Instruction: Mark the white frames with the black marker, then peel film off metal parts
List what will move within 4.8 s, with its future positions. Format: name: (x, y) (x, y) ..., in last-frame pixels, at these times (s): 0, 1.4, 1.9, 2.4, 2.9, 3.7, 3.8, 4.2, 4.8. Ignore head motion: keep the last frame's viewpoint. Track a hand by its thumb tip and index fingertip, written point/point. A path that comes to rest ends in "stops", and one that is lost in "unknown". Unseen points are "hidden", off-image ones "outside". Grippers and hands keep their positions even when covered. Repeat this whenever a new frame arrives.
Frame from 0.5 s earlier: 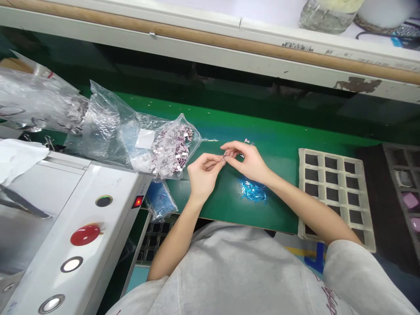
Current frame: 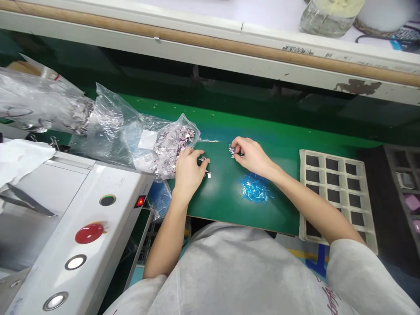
small silver metal part: (203, 159) (222, 156) (225, 159) (227, 159) (233, 153) hidden hidden hidden hidden
small silver metal part: hidden hidden hidden hidden (208, 160) (215, 159) (217, 157) (221, 158) (221, 158)
left hand: (205, 159)/(204, 153) (227, 158)/(220, 160) (227, 161)/(223, 161) (230, 162)/(225, 163) (206, 161)/(205, 156) (217, 158)/(213, 158) (220, 159)/(216, 158) (224, 160)/(219, 160) (223, 160)/(220, 160)
right hand: (238, 154)/(233, 150) (241, 137)/(239, 138) (228, 155)/(228, 157) (229, 157)/(224, 153) (236, 154)/(233, 155) (243, 132)/(239, 129) (243, 131)/(239, 129) (243, 131)/(241, 132) (223, 155)/(222, 158)

